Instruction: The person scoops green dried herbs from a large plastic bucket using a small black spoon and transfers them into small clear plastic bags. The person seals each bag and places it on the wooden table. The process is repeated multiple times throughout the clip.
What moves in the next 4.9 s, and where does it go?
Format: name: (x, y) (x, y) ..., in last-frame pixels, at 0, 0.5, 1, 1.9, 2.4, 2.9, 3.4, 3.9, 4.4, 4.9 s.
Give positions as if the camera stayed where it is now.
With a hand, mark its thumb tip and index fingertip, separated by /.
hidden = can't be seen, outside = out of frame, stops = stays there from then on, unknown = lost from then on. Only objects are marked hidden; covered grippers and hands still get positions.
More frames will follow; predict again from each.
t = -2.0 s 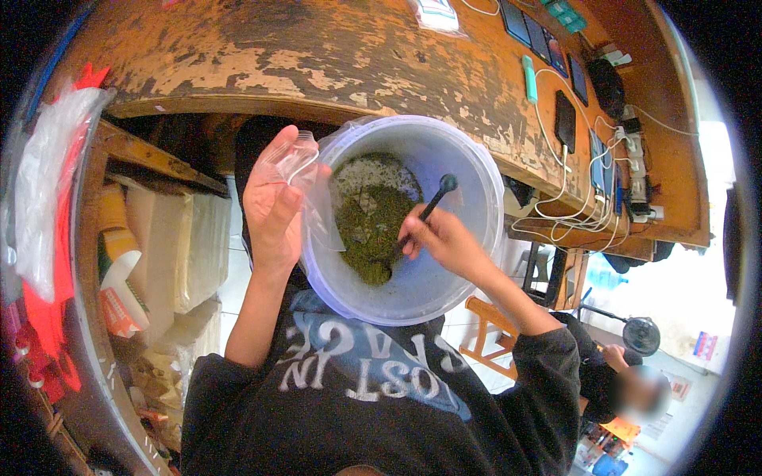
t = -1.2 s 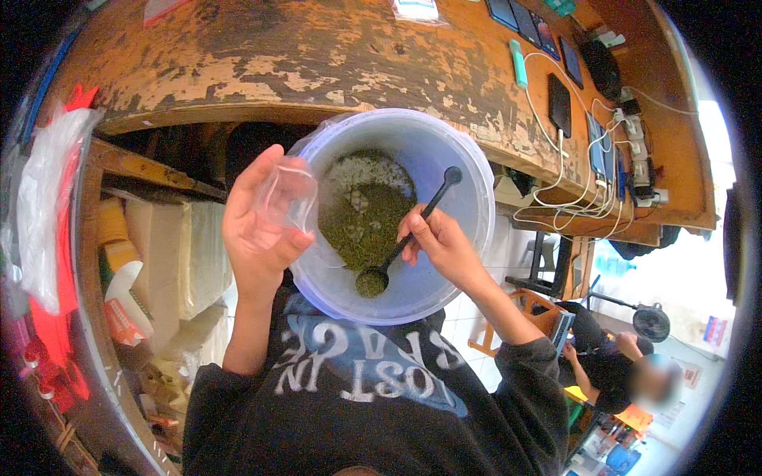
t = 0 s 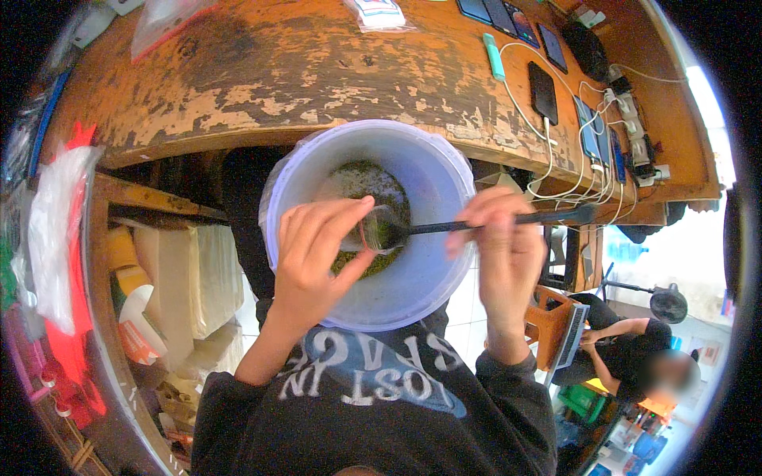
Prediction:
black plastic measuring spoon: (474, 225) (482, 207) (333, 199) stops
small clear zip bag: (373, 231) (369, 230) (368, 229) (403, 262) (437, 279) (506, 229) hidden hidden hidden hidden
labelled packet of zip bags: (380, 13) (380, 13) (380, 13) (380, 13) (380, 13) (380, 13) (380, 13) (380, 13) outside outside
left hand: (370, 249)/(367, 201) (347, 231)/(348, 216) (345, 228)/(349, 218) (391, 261)/(386, 254) (430, 272)/(421, 273) (407, 159)/(397, 102) (333, 67)/(331, 34) (382, 32)/(383, 4) (386, 17)/(380, 17) (392, 12)/(391, 12)
right hand: (502, 210)/(475, 223) (535, 208)/(518, 223) (391, 242)/(396, 229) (398, 271)/(409, 264) (433, 283)/(450, 290) (522, 242)/(509, 231) (440, 159)/(449, 152) (523, 127)/(520, 125) (408, 31)/(409, 23) (403, 39)/(403, 27)

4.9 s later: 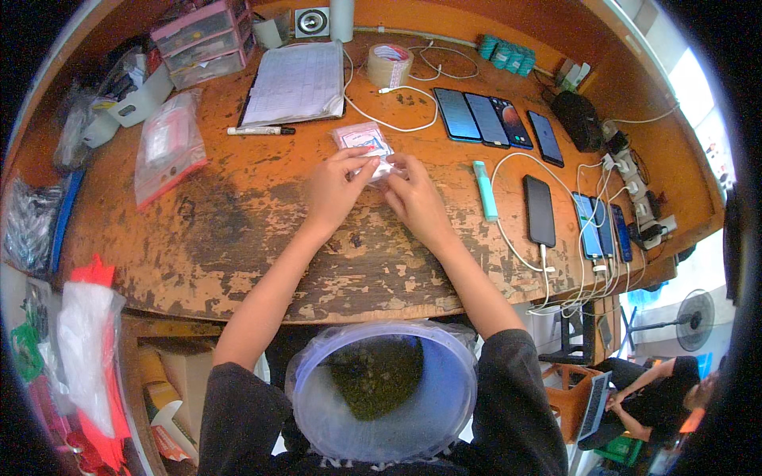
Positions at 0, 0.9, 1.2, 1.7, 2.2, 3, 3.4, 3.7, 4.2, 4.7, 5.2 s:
small clear zip bag: hidden hidden hidden hidden hidden hidden hidden (374, 227) (385, 174) (396, 169) (389, 176)
bunch of empty clear zip bags: hidden hidden hidden (389, 175) (439, 149) (347, 163) (357, 175) (361, 166) (316, 156) (374, 206) (369, 188)
left hand: (374, 164)/(374, 161) (357, 184)/(373, 144) (366, 187)/(376, 141) (367, 184)/(373, 143) (355, 164)/(364, 130) (334, 140)/(348, 120) (347, 145)/(340, 123) (366, 153)/(354, 119) (350, 143)/(341, 138) (397, 182)/(379, 189) (387, 179)/(376, 174)
right hand: (389, 193)/(387, 180) (392, 186)/(393, 171) (395, 183)/(395, 169) (406, 181)/(401, 173) (465, 140)/(448, 142) (379, 215)/(363, 176) (382, 205)/(365, 180) (384, 206)/(379, 190) (405, 168)/(408, 164) (406, 173)/(407, 171) (393, 182)/(398, 177)

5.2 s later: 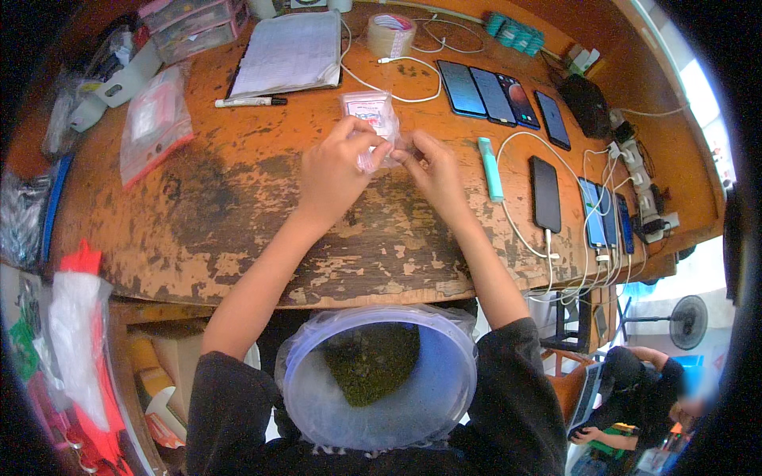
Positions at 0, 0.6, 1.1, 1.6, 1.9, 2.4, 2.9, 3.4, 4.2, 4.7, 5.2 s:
black plastic measuring spoon: (335, 349) hidden hidden hidden (332, 358) (352, 360) (399, 360) (391, 386) (395, 396) (401, 393) (465, 415)
small clear zip bag: (391, 149) (402, 139) (400, 136) (377, 184) (222, 318) (238, 397) (256, 405) (270, 415) (286, 437) (288, 442) (346, 417)
bunch of empty clear zip bags: (368, 161) (375, 161) (388, 178) (344, 206) (180, 335) (203, 407) (228, 417) (240, 427) (259, 450) (263, 454) (314, 436)
left hand: (388, 152)/(377, 147) (390, 152)/(375, 156) (402, 170)/(407, 149) (374, 195)/(373, 149) (204, 350)/(163, 273) (220, 435)/(177, 349) (259, 441)/(202, 355) (274, 450)/(217, 360) (316, 462)/(230, 385) (323, 464)/(227, 390) (357, 427)/(325, 395)
right hand: (395, 155)/(400, 150) (414, 141)/(425, 135) (403, 158)/(396, 131) (439, 174)/(437, 164) (347, 385)/(360, 360) (341, 357)/(351, 347) (399, 365)/(400, 362) (383, 384)/(383, 389) (398, 381)/(394, 387) (407, 375)/(401, 382) (530, 401)/(507, 399)

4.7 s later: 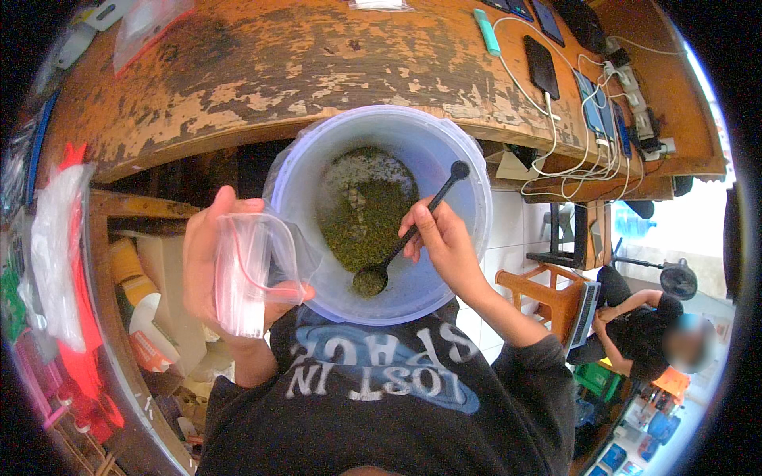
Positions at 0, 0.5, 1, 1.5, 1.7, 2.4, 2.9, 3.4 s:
black plastic measuring spoon: (413, 230) (501, 209) (481, 222) (448, 211) hidden hidden hidden hidden
small clear zip bag: (276, 253) (353, 226) (386, 214) (373, 209) (385, 216) (425, 241) (462, 254) (505, 210)
bunch of empty clear zip bags: (239, 278) (311, 260) (326, 237) (306, 226) (320, 236) (364, 260) (412, 276) (426, 205)
left hand: (324, 288)/(204, 186) (367, 253)/(329, 179) (368, 238)/(361, 183) (350, 205)/(357, 204) (368, 217)/(373, 212) (406, 237)/(407, 231) (449, 253)/(453, 244) (420, 200)/(431, 139)
right hand: (418, 206)/(410, 221) (571, 193)/(544, 193) (505, 215)/(489, 236) (439, 222)/(437, 201) (413, 232)/(414, 212) (420, 246)/(427, 238) (449, 261)/(455, 250) (528, 214)/(513, 204)

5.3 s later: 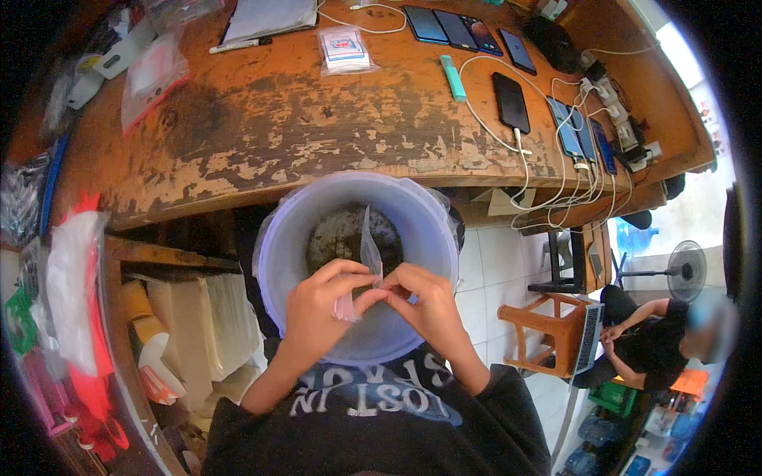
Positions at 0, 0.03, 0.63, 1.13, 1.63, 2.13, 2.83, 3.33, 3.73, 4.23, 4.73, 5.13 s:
black plastic measuring spoon: hidden hidden hidden hidden hidden (332, 307) (360, 280) (370, 281) (371, 283) (382, 274) (417, 274) (467, 241)
small clear zip bag: (370, 248) (375, 247) (354, 255) (336, 270) (272, 281) (264, 278) (262, 284) (270, 287) (279, 287) (295, 282) (349, 258) (344, 260)
bunch of empty clear zip bags: (346, 308) (345, 309) (350, 315) (314, 309) (244, 312) (237, 307) (236, 311) (242, 314) (250, 315) (266, 309) (323, 293) (299, 277)
left hand: (382, 294)/(371, 277) (380, 295)/(371, 279) (368, 291)/(356, 299) (337, 288)/(324, 245) (296, 298)/(245, 253) (291, 296)/(238, 250) (291, 300)/(236, 253) (300, 303)/(244, 253) (307, 305)/(252, 251) (321, 303)/(275, 249) (355, 280)/(332, 232) (338, 267)/(331, 251)
right hand: (382, 294)/(388, 288) (382, 294)/(387, 289) (379, 281)/(371, 262) (338, 276)/(335, 266) (332, 276)/(333, 271) (351, 314)/(351, 307) (384, 257)/(384, 266) (392, 254)/(390, 266) (396, 253)/(392, 265) (435, 232)/(424, 243) (454, 250)/(437, 265) (508, 241)/(492, 251)

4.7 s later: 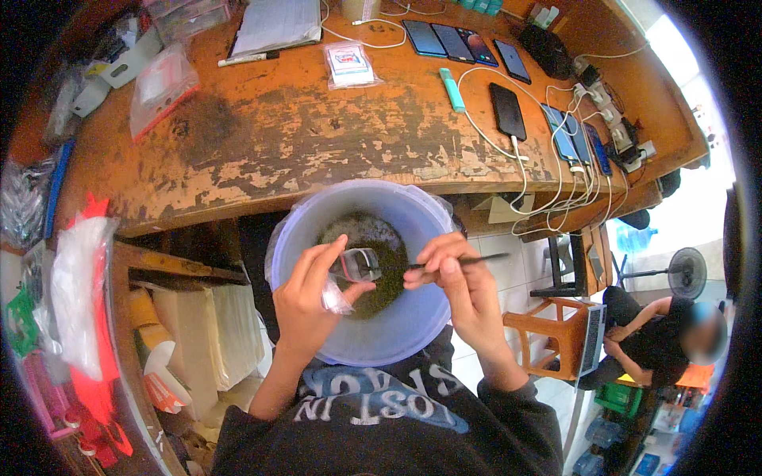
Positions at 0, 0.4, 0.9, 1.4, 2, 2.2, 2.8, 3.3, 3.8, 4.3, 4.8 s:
black plastic measuring spoon: (429, 265) (470, 238) (394, 253) (332, 265) stops
small clear zip bag: (358, 264) (353, 267) (364, 271) (370, 280) (395, 281) (404, 284) (480, 242) hidden hidden hidden hidden
small clear zip bag: hidden hidden hidden hidden hidden hidden hidden (337, 306) (394, 286) (380, 257) (385, 255)
bunch of empty clear zip bags: (335, 297) (309, 284) (310, 283) (316, 293) (358, 299) (361, 306) (352, 252) (311, 245) (357, 264) (299, 283) (350, 309)
left hand: (364, 285)/(342, 239) (348, 274)/(340, 258) (343, 274)/(341, 267) (352, 280)/(351, 277) (384, 276)/(382, 272) (392, 278)/(393, 274) (370, 261)/(350, 204) (329, 246)/(327, 225) (384, 270)/(376, 238) (333, 265)/(324, 262) (381, 298)/(376, 286)
right hand: (458, 252)/(442, 266) (508, 242)/(493, 252) (383, 275)/(387, 266) (384, 287)/(388, 280) (392, 285)/(400, 283) (404, 288)/(419, 289) (500, 246)/(484, 239) (442, 192)/(444, 188) (432, 270)/(435, 256) (413, 269)/(417, 259) (384, 302)/(393, 293)

